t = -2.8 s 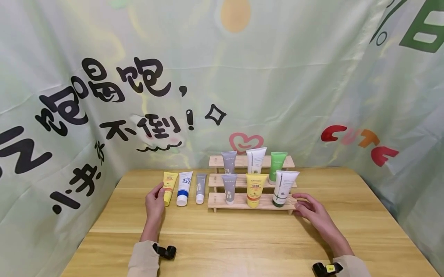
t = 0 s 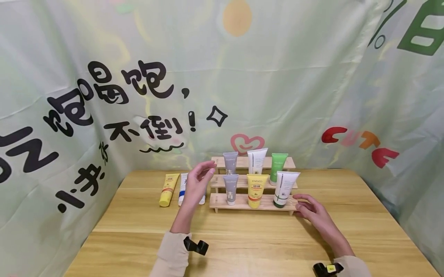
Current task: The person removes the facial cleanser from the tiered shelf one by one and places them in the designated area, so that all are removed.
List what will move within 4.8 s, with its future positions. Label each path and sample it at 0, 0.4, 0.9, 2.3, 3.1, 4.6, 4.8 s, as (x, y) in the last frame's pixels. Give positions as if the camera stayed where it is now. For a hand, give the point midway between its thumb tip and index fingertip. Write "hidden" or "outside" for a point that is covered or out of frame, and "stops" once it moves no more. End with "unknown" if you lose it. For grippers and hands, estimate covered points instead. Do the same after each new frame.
gray cleanser tube with white cap: (230, 165) (230, 165) (231, 164) (208, 169) (191, 176) (166, 171) (161, 173)
left hand: (217, 167) (227, 164) (231, 162) (208, 163) (194, 174) (167, 177) (162, 177)

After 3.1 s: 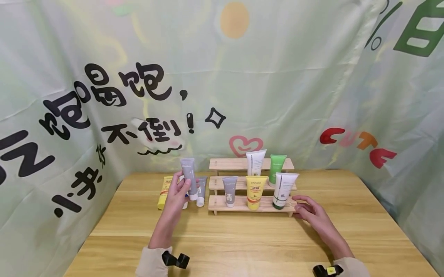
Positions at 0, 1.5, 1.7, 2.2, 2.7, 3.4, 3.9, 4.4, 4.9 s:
gray cleanser tube with white cap: (189, 178) (164, 173) (159, 175) (152, 184) (151, 191) stops
left hand: (193, 176) (166, 179) (160, 179) (152, 189) (149, 195) (152, 196) (149, 195) (147, 189) (159, 178)

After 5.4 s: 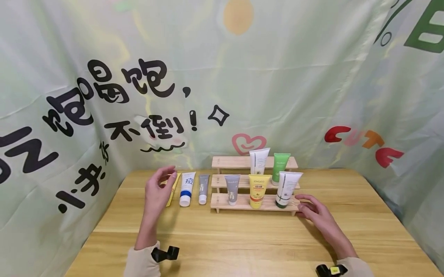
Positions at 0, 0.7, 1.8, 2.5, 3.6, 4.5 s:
white cleanser tube with dark green cap: (258, 163) (258, 163) (258, 163) (259, 163) (244, 155) (180, 165)
left hand: (177, 172) (201, 174) (246, 158) (260, 154) (241, 147) (168, 158)

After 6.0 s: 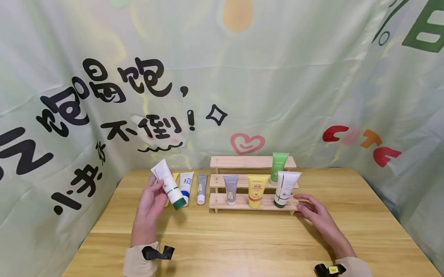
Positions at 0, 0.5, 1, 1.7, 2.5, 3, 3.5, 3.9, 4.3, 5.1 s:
white cleanser tube with dark green cap: (169, 185) (157, 187) (143, 176) (136, 179) (134, 189) (136, 188) stops
left hand: (163, 177) (152, 180) (139, 177) (134, 182) (132, 194) (133, 194) (131, 197) (132, 195) (132, 196) (150, 178)

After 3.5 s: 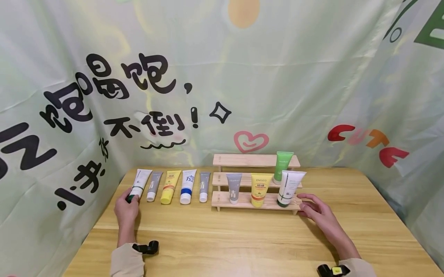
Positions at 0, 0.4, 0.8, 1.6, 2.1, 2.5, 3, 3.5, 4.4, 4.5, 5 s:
left hand: (134, 193) (135, 192) (134, 192) (152, 175) (178, 169) (201, 172) (228, 175) (259, 163) (288, 156) (288, 156) (290, 160)

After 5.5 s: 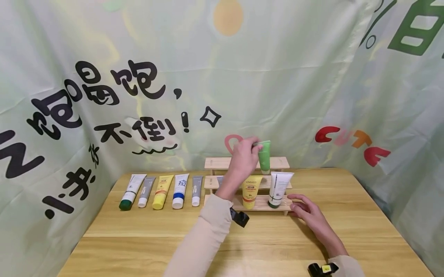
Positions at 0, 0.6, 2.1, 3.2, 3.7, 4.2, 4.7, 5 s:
green cleanser tube with white cap: (264, 157) (234, 142) (186, 199) (191, 221) (194, 230) stops
left hand: (267, 146) (219, 131) (182, 188) (194, 206) (201, 214) (197, 216) stops

